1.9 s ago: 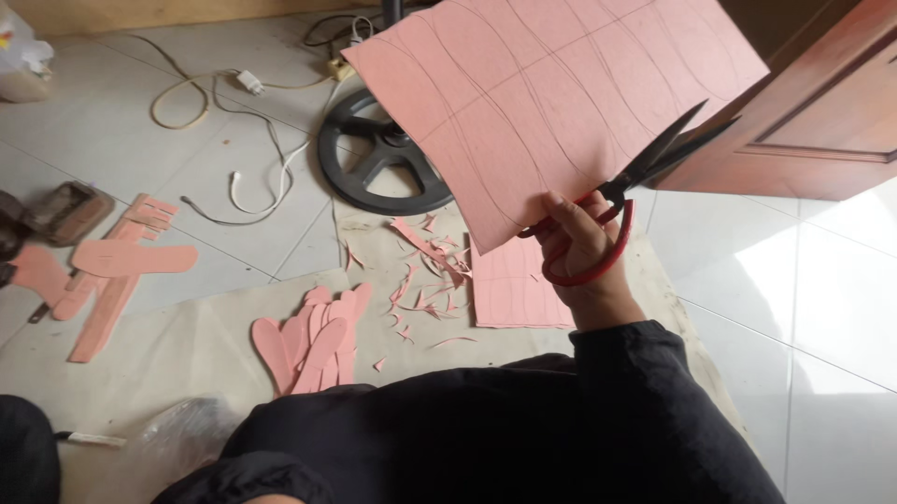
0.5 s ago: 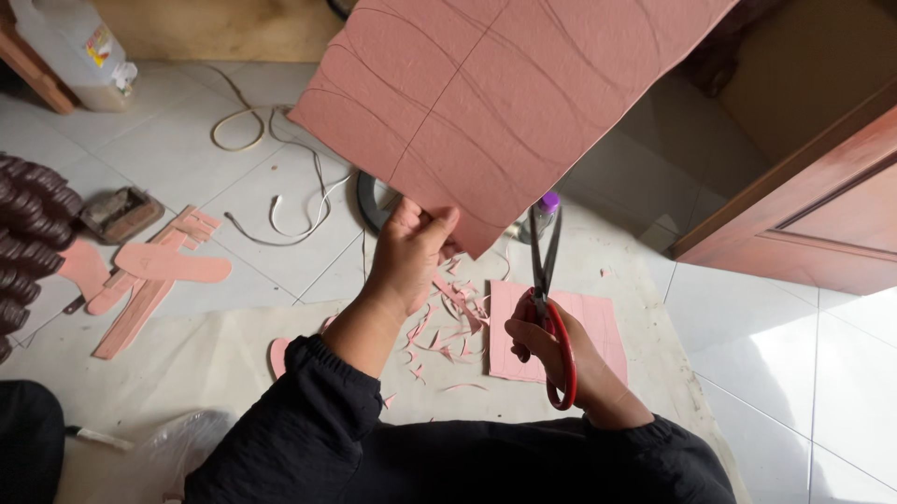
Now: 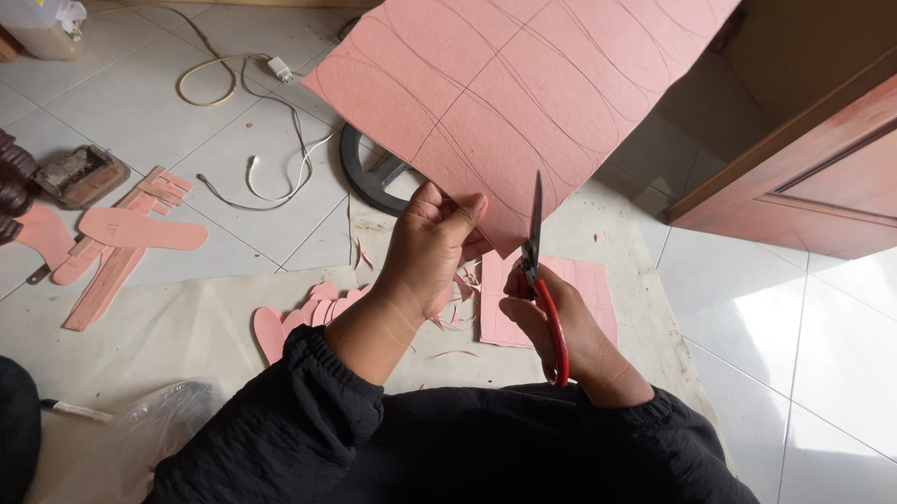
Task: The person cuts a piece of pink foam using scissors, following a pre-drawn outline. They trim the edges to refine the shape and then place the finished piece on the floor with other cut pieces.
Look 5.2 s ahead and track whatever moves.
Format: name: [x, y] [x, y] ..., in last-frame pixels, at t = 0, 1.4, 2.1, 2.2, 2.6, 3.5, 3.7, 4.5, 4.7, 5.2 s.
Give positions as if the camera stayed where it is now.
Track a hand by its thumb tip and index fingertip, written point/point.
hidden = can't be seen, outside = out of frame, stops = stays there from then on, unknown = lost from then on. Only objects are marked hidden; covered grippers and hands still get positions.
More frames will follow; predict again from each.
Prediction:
pink foam sheet with drawn outlines: [521, 53] [484, 44] [506, 42] [523, 37] [533, 53] [578, 81] [562, 99] [540, 102] [543, 97] [538, 90]
red-handled scissors: [533, 272] [534, 273] [529, 280] [526, 283] [526, 287] [521, 286] [515, 290] stops
left hand: [478, 197]/[479, 194] [475, 204]/[476, 190] [466, 205]/[468, 189] [467, 207]/[468, 194] [468, 205]/[468, 194] [479, 220]/[480, 204] [478, 228]/[480, 212] [469, 223]/[470, 212] [471, 222]/[474, 207] [437, 187]/[443, 191]
right hand: [505, 304]/[513, 296] [515, 301]/[515, 305] [518, 310]/[522, 314] [519, 312]/[525, 318] [517, 313]/[523, 322] [512, 316]/[522, 325] [509, 320]/[516, 330] [508, 315]/[518, 339] [508, 314]/[520, 338] [516, 317]/[524, 331]

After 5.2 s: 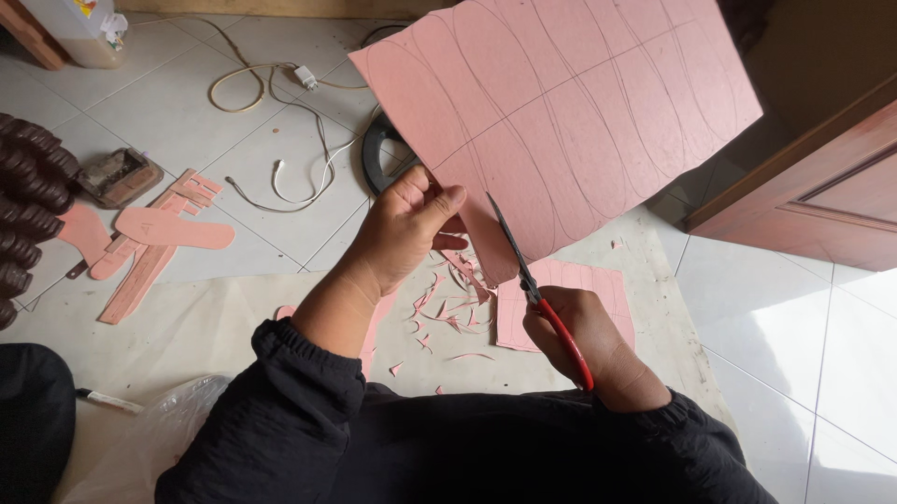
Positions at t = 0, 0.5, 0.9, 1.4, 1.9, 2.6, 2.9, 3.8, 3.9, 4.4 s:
pink foam sheet with drawn outlines: [561, 95] [634, 100] [605, 120] [597, 116] [592, 120] [601, 123] [601, 123] [634, 116] [626, 116] [617, 121]
red-handled scissors: [531, 288] [540, 299] [542, 298] [539, 295] [537, 293] [543, 290] [542, 289] [557, 302] [555, 302] [550, 295]
left hand: [461, 189]/[466, 193] [487, 211]/[493, 207] [497, 217]/[499, 216] [494, 214]/[494, 216] [494, 211]/[495, 214] [502, 220]/[507, 219] [500, 219]/[503, 222] [500, 231]/[509, 248] [502, 230]/[508, 252] [495, 226]/[504, 243]
right hand: [534, 319]/[541, 333] [527, 324]/[534, 336] [530, 329]/[546, 352] [528, 320]/[537, 341] [526, 317]/[534, 336] [528, 316]/[539, 343] [526, 317]/[538, 345] [525, 308]/[533, 322] [526, 311]/[534, 322] [524, 327]/[532, 333]

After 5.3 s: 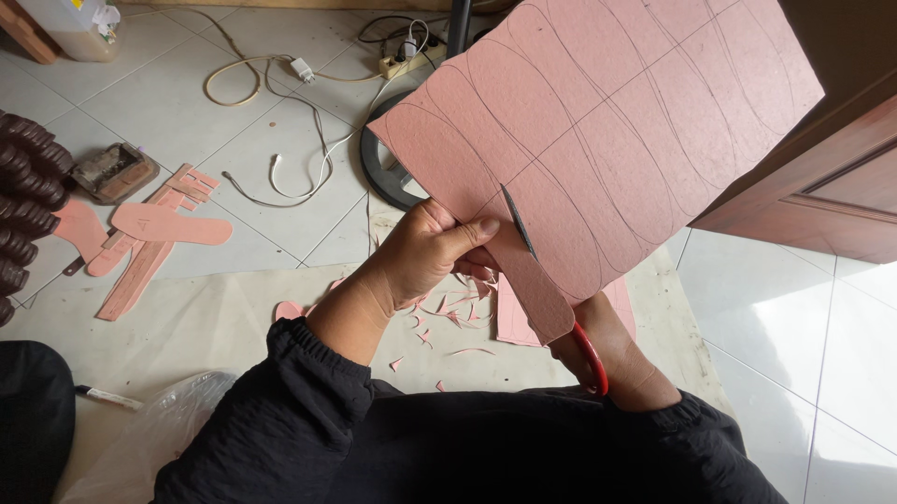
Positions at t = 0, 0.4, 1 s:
pink foam sheet with drawn outlines: [596, 112] [595, 108] [508, 125]
left hand: [492, 220]/[504, 222] [475, 196]/[483, 203] [425, 179]/[429, 175]
right hand: [523, 286]/[531, 267] [534, 311]/[542, 310] [555, 328]/[572, 347]

